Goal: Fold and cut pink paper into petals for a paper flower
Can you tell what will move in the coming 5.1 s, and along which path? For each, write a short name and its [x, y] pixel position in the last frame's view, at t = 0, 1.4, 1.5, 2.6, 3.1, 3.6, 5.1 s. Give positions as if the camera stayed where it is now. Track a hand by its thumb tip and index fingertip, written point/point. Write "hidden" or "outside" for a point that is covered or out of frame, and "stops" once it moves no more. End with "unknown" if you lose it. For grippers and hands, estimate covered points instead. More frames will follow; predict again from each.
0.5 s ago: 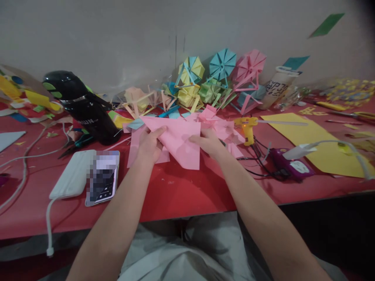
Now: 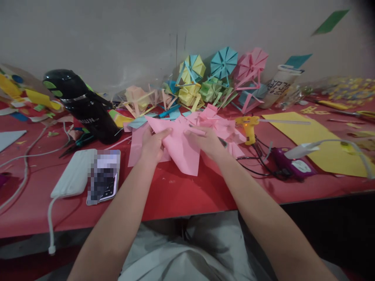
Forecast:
left hand: [173, 128]/[164, 123] [154, 118]/[148, 117] [154, 118]/[148, 118] [156, 119]/[149, 118] [150, 115]/[146, 118] [185, 134]/[176, 126] [152, 117]/[149, 120]
right hand: [183, 132]/[183, 135] [187, 131]/[186, 124] [187, 131]/[186, 124] [188, 130]/[188, 127] [189, 131]/[188, 129] [192, 127]/[192, 126] [189, 133]/[189, 130]

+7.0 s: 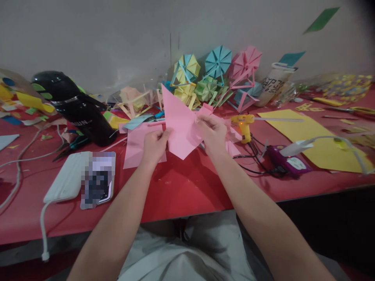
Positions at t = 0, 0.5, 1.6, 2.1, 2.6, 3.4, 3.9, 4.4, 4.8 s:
pink paper sheet with a pointed corner: [182, 127] [184, 125] [180, 140] [179, 141] [178, 144] [178, 146] [178, 146] [181, 138] [180, 134]
left hand: [173, 129]/[167, 143] [175, 136]/[174, 140] [167, 128]/[165, 138] unknown
right hand: [196, 120]/[195, 116] [200, 119]/[199, 115] [189, 128]/[188, 125] [187, 130]/[187, 127] [186, 132]/[185, 129] [184, 133]/[184, 131] [184, 134]/[184, 130] [192, 126]/[192, 123] [193, 125]/[193, 122]

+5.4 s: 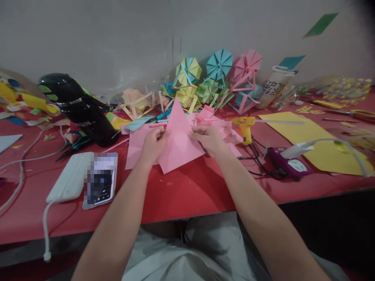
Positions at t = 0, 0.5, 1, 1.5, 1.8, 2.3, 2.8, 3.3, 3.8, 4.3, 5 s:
pink paper sheet with a pointed corner: [178, 140] [179, 149] [174, 156] [172, 159] [171, 163] [159, 159] [157, 159] [168, 161] [168, 159] [176, 154] [186, 142]
left hand: [169, 132]/[169, 137] [168, 140]/[166, 147] [168, 140]/[170, 146] [173, 144]/[175, 149] [178, 147]/[178, 151] [166, 144]/[169, 148] [162, 141]/[163, 145] [178, 141]/[179, 144] [173, 140]/[173, 142] [168, 140]/[168, 143] [160, 139]/[160, 142]
right hand: [185, 134]/[189, 133] [184, 140]/[186, 137] [182, 140]/[183, 137] [184, 145]/[183, 144] [183, 148]/[182, 150] [188, 147]/[188, 149] [193, 138]/[195, 140] [182, 142]/[182, 147] [185, 139]/[180, 142] [193, 128]/[190, 131] [207, 116]/[205, 119]

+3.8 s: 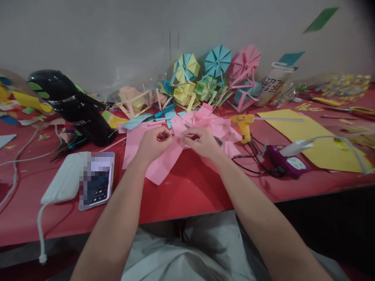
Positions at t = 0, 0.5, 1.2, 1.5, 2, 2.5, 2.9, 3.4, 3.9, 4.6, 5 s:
pink paper sheet with a pointed corner: [166, 158] [174, 153] [184, 141] [185, 140] [182, 126] [178, 131] [178, 127] [179, 127] [185, 138] [187, 155] [176, 129]
left hand: [171, 139]/[171, 141] [165, 139]/[166, 142] [158, 138]/[158, 141] [159, 139]/[157, 141] [155, 131]/[155, 133] [151, 119]/[145, 117] [158, 127]/[153, 123] [165, 129]/[160, 123] [162, 130]/[160, 129] [180, 152]/[178, 143] [168, 135]/[162, 129]
right hand: [183, 138]/[178, 141] [191, 127]/[188, 129] [206, 114]/[203, 117] [204, 112]/[203, 118] [190, 124]/[197, 125] [197, 126]/[191, 127] [186, 128]/[188, 120] [187, 127]/[188, 129] [192, 128]/[193, 128] [185, 136]/[180, 138] [199, 114]/[192, 121]

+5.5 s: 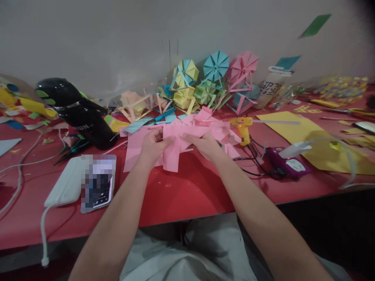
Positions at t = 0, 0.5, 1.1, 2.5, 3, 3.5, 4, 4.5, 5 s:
pink paper sheet with a pointed corner: [177, 141] [176, 140] [177, 141] [176, 144] [177, 145] [184, 132] [188, 128] [183, 127] [171, 133]
left hand: [178, 138]/[173, 134] [177, 137]/[171, 132] [177, 136]/[172, 131] [165, 130]/[159, 135] [166, 128]/[165, 133] [180, 134]/[169, 147] [178, 135]/[171, 144] [165, 135]/[164, 138] [150, 131]/[151, 132]
right hand: [180, 136]/[181, 134] [180, 135]/[182, 135] [179, 135]/[181, 138] [180, 137]/[181, 139] [180, 137]/[184, 136] [190, 125]/[196, 129] [196, 120]/[200, 122] [194, 124]/[198, 119] [184, 143]/[184, 130]

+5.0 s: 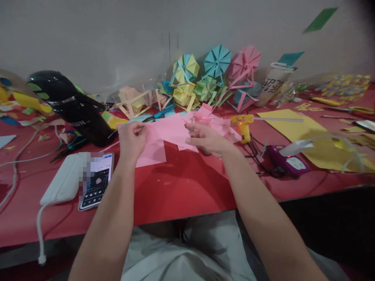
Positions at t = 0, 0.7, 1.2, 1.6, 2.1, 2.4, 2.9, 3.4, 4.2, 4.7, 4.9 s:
pink paper sheet with a pointed corner: [170, 130] [181, 158] [182, 159] [182, 160] [182, 160] [177, 157] [175, 153] [174, 149] [174, 167] [176, 158] [176, 153]
left hand: [148, 128]/[150, 129] [171, 144]/[171, 146] [175, 145]/[176, 148] [176, 147]/[176, 149] [173, 149]/[172, 151] [167, 145]/[168, 147] [167, 142]/[165, 145] [165, 140]/[161, 143] [178, 148]/[175, 154] [175, 149]/[172, 151] [171, 147]/[169, 148]
right hand: [184, 141]/[184, 127] [180, 147]/[181, 149] [178, 145]/[185, 151] [177, 146]/[185, 151] [178, 147]/[184, 151] [180, 144]/[182, 148] [180, 135]/[195, 144] [182, 149]/[190, 145] [183, 163]/[193, 157] [185, 153]/[188, 151] [186, 149]/[189, 148]

